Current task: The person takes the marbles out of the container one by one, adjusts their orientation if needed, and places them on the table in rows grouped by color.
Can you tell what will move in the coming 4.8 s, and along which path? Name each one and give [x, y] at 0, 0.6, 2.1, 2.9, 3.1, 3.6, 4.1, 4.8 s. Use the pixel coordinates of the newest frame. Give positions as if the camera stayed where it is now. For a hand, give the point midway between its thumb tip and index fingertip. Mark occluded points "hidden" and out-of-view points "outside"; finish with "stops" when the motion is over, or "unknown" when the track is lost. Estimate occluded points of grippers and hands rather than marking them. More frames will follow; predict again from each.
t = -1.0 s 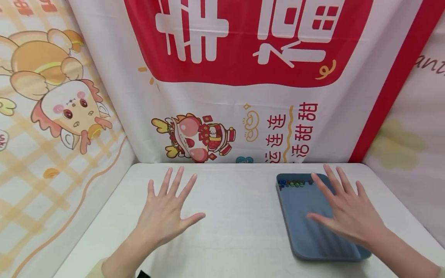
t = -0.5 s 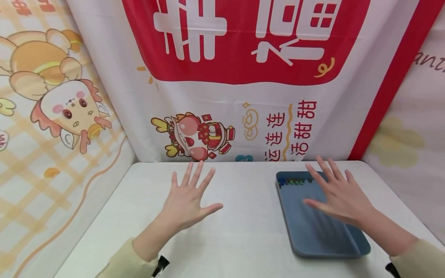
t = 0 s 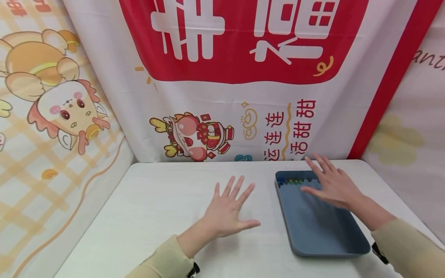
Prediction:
green glass marble: [300, 182] [300, 182] [300, 182] [300, 183] [300, 183] [301, 182] [299, 179] [273, 172]
left hand: [253, 202] [278, 216] [283, 222] unknown
right hand: [300, 174] [297, 180] [296, 183] [296, 184] [296, 184] [298, 183] [294, 179] [270, 174]

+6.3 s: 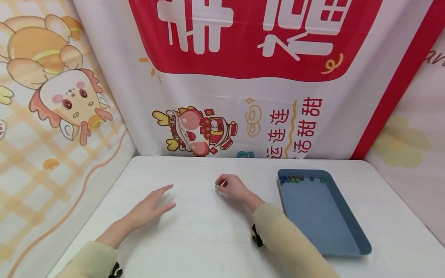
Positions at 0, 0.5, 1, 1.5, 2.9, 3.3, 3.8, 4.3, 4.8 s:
left hand: [171, 194] [165, 197] [158, 198] [163, 195] [218, 189] [231, 187] [245, 186] [264, 185] [279, 180]
right hand: [213, 187] [212, 190] [212, 191] [213, 190] [268, 193] [288, 196] [319, 198] [334, 198] [339, 204]

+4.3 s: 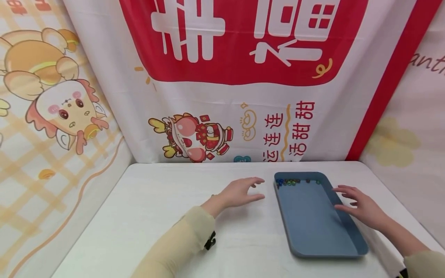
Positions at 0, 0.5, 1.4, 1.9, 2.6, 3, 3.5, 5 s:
green glass marble: hidden hidden [289, 184] [289, 184] [291, 187] [293, 185] [285, 185] [233, 182]
left hand: [261, 188] [275, 183] [290, 182] [288, 185] [288, 189] [289, 188] [282, 185] [231, 182]

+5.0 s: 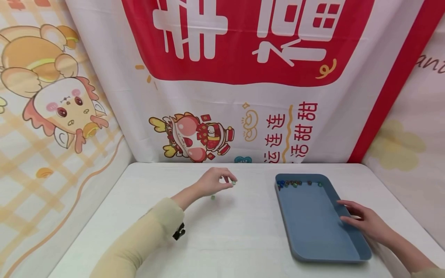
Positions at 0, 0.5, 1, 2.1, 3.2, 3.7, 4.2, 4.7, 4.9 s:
green glass marble: [234, 183] [220, 186] [218, 192] [220, 197] stops
left hand: [232, 183] [218, 185] [216, 192] [217, 198] [234, 186] [265, 180] [279, 175] [289, 179] [293, 183]

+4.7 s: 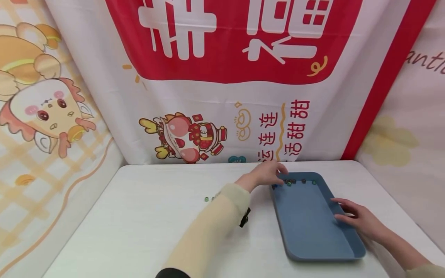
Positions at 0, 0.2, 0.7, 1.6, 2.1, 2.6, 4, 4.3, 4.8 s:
green glass marble: [289, 184] [289, 184] [289, 184] [293, 188] [292, 187] [291, 186] [280, 192] [264, 194] [245, 190]
left hand: [282, 178] [286, 182] [290, 185] [293, 190] [292, 189] [290, 190] [277, 192] [262, 194] [243, 190]

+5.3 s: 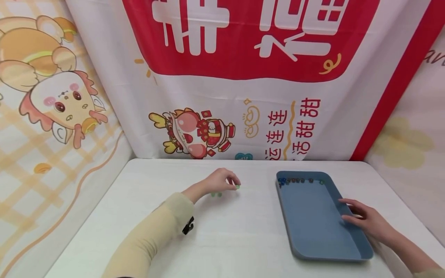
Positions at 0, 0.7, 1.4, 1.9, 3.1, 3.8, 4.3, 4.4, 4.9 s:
green glass marble: [238, 187] [229, 193] [228, 195] [228, 195] [228, 195] hidden hidden hidden hidden
left hand: [235, 186] [226, 193] [226, 194] [226, 195] [264, 177] [281, 177] [281, 181] stops

